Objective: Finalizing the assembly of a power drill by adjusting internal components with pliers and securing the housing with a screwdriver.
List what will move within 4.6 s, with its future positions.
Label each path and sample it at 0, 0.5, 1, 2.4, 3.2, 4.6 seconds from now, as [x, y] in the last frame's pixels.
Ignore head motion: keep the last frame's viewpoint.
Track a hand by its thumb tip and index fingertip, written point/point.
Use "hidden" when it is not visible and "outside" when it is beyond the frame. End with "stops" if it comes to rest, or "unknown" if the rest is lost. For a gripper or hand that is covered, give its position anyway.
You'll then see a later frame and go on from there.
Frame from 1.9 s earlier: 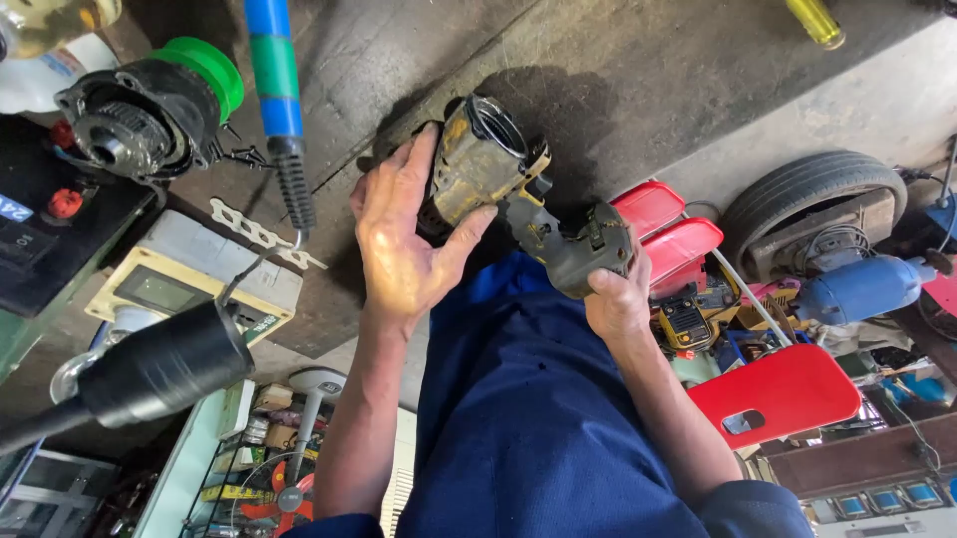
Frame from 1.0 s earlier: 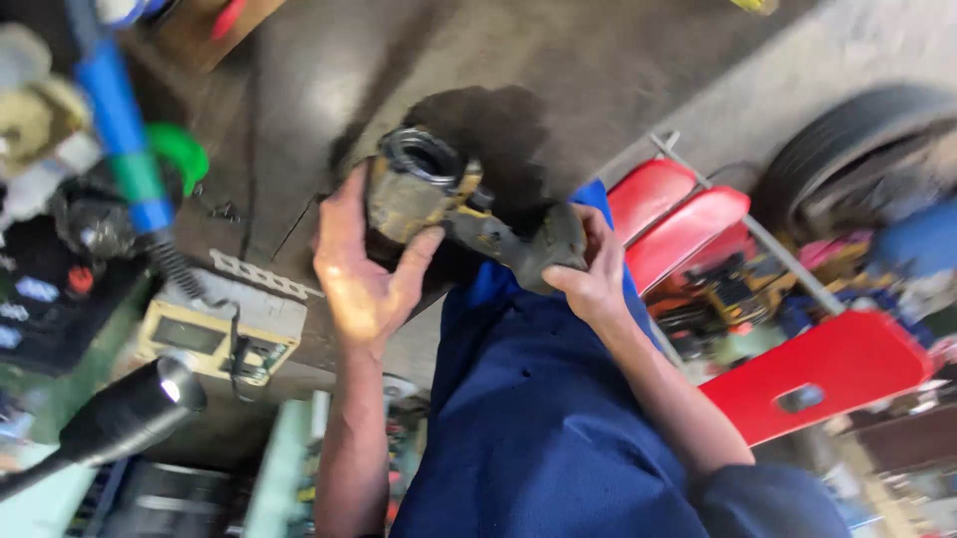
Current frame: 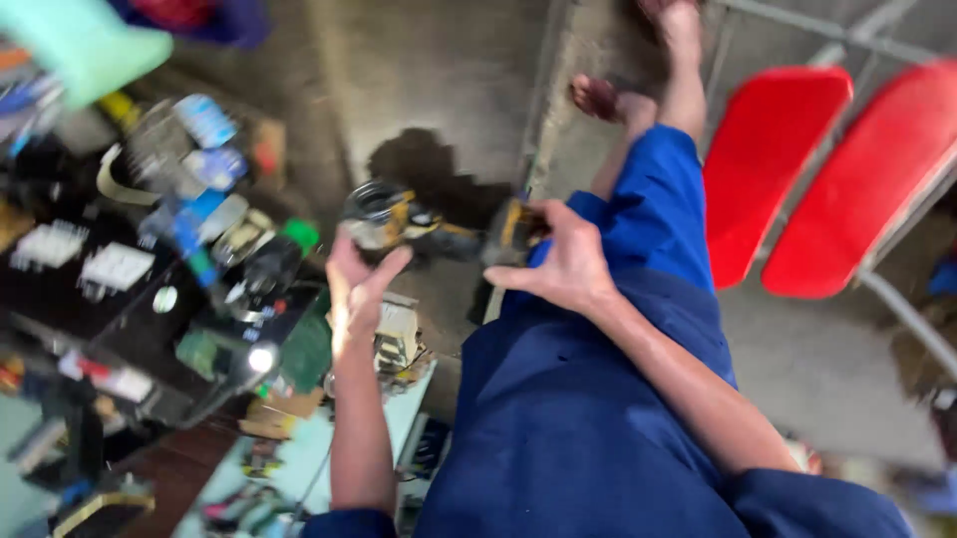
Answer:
worn yellow and black power drill body: [422, 227] [429, 243] [394, 266] [416, 338] [418, 270] [390, 313]
left hand: [410, 254]/[382, 224] [412, 264]/[446, 236] [376, 262]/[399, 268] [435, 362]/[381, 309] [432, 285]/[406, 248] [404, 327]/[395, 302]
right hand: [494, 274]/[523, 211] [493, 315]/[514, 262] [506, 311]/[516, 258] [455, 367]/[440, 284] [422, 202]/[458, 241] [405, 317]/[404, 317]

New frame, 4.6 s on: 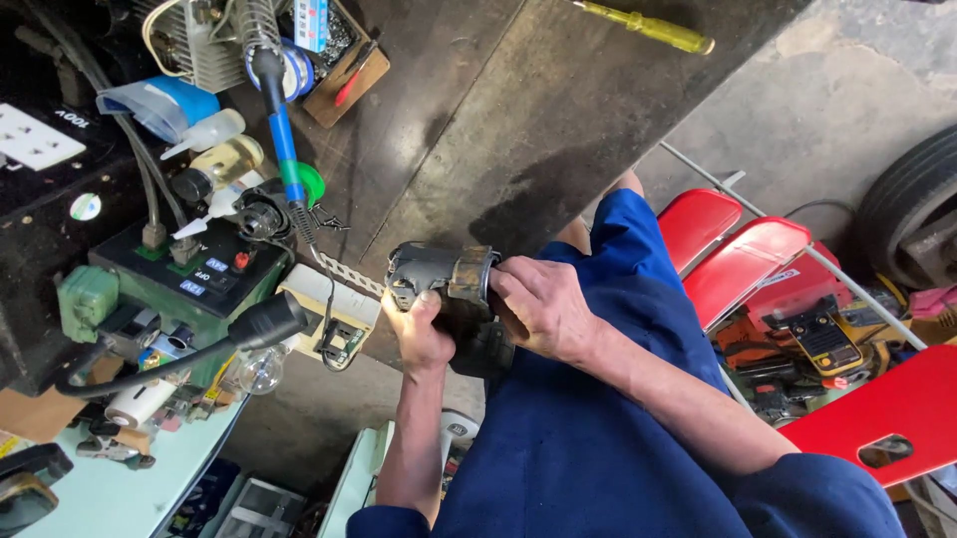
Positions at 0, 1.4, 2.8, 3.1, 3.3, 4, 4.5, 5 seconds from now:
worn yellow and black power drill body: [446, 284] [432, 297] [522, 250] [495, 270] [479, 296] [459, 333] stops
pliers with green and yellow handles: hidden hidden hidden outside [716, 205] [502, 300] [510, 304] [513, 300]
left hand: [442, 304]/[428, 277] [431, 300]/[407, 257] [454, 243]/[474, 217] [436, 253]/[461, 225] [417, 280]/[441, 252] [405, 318]/[429, 295] [411, 319]/[424, 298] [414, 316]/[426, 296]

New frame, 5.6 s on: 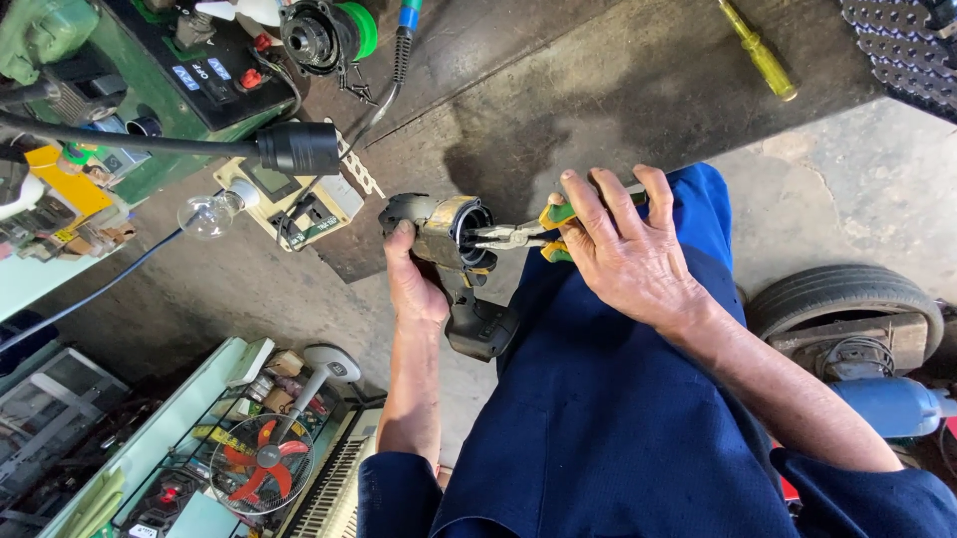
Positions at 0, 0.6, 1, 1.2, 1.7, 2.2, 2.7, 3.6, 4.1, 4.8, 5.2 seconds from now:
worn yellow and black power drill body: [450, 254] [445, 255] [444, 255] [444, 255] [445, 257] [452, 258] [435, 240] [430, 249] [430, 253] [431, 246] [429, 242]
pliers with green and yellow handles: [538, 235] [535, 233] [538, 231] [536, 232] [536, 232] [544, 239] [542, 254] [538, 214] [520, 220] [530, 252] [543, 239]
left hand: [409, 219]/[424, 208] [404, 217]/[422, 205] [404, 217]/[422, 206] [405, 218]/[422, 206] [407, 218]/[424, 208] [417, 219]/[432, 211] [421, 225]/[359, 219] [400, 201]/[413, 198] [393, 206]/[421, 207] [412, 200]/[369, 217] [411, 200]/[359, 203]
right hand: [562, 211]/[574, 218] [560, 211]/[567, 209] [566, 210]/[568, 205] [561, 209]/[567, 209] [562, 210]/[568, 212] [575, 215]/[590, 230] [542, 278]/[585, 277] [562, 205]/[584, 202] [544, 196]/[546, 181] [523, 277]/[564, 273] [541, 271]/[573, 254]

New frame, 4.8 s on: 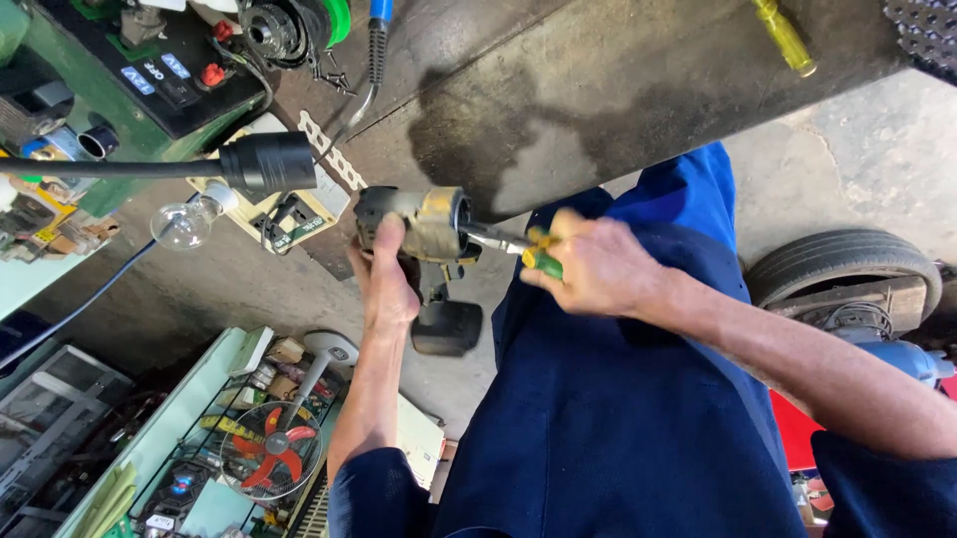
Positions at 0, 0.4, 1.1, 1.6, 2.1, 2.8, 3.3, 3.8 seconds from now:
worn yellow and black power drill body: [426, 245] [423, 243] [428, 263] [429, 252] [447, 236] [459, 236] [468, 239] [466, 239]
pliers with green and yellow handles: [531, 251] [544, 238] [517, 230] [524, 244] [563, 228] [551, 254] [551, 261] [574, 257]
left hand: [403, 201]/[359, 216] [402, 202]/[346, 203] [386, 218]/[426, 216] [384, 210]/[416, 201] [397, 196]/[415, 188] [408, 188]/[449, 179] [417, 188]/[457, 181] [418, 186]/[458, 176]
right hand: [525, 278]/[567, 270] [544, 273]/[576, 251] [541, 201]/[545, 194] [537, 261]/[560, 262] [553, 259]/[585, 271] [567, 262]/[571, 286] [563, 272]/[574, 287] [572, 292]/[596, 267]

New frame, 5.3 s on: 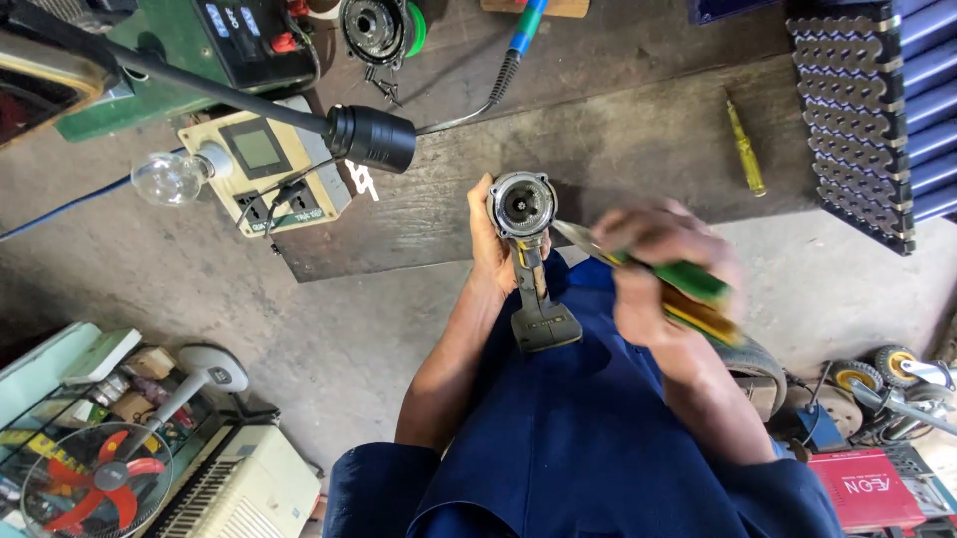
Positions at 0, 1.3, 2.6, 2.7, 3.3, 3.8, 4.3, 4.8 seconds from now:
worn yellow and black power drill body: [525, 236] [543, 244] [515, 227] [522, 232] [539, 245] [449, 233] [457, 245] [485, 239]
pliers with green and yellow handles: [643, 273] [638, 257] [652, 148] [652, 148] [652, 148] [652, 148] [601, 158] [650, 196]
left hand: [489, 172]/[536, 197] [510, 165]/[535, 189] [495, 203]/[456, 179] [515, 208]/[493, 187] [543, 251]/[499, 208] [420, 217]/[415, 198] [424, 200]/[432, 190] [456, 179]/[465, 178]
right hand: [608, 264]/[634, 253] [598, 254]/[618, 238] [554, 225]/[566, 222] [569, 233]/[563, 238] [581, 246]/[574, 268] [604, 182]/[577, 218] [603, 138]/[583, 163] [624, 198]/[631, 176]

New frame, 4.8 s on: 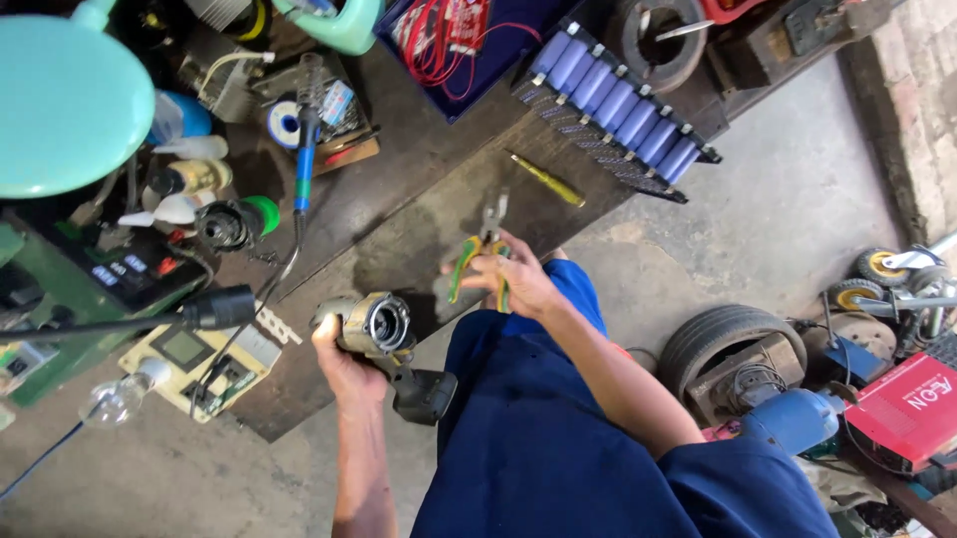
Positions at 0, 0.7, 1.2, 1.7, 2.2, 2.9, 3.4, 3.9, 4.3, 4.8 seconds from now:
worn yellow and black power drill body: [380, 341] [372, 344] [370, 349] [370, 354] [368, 355] [367, 358] [367, 366] [359, 360] [363, 377] [362, 379]
pliers with green and yellow handles: [484, 251] [471, 277] [443, 316] [430, 317] [429, 317] [436, 325] [446, 329] [449, 336] [426, 331] [422, 334]
left hand: [329, 307]/[345, 301] [327, 310]/[347, 303] [326, 315]/[344, 312] [324, 318]/[342, 317] [323, 320]/[340, 318] [328, 328]/[334, 328] [334, 333]/[305, 359] [338, 339]/[294, 344] [316, 342]/[338, 339] [317, 347]/[338, 340]
right hand: [469, 261]/[469, 242] [467, 317]/[476, 285] [462, 327]/[452, 310] [451, 305]/[455, 314] [441, 306]/[455, 308] [461, 316]/[473, 323] [472, 324]/[492, 330] [461, 363]/[474, 332] [447, 314]/[456, 311] [438, 314]/[449, 311]

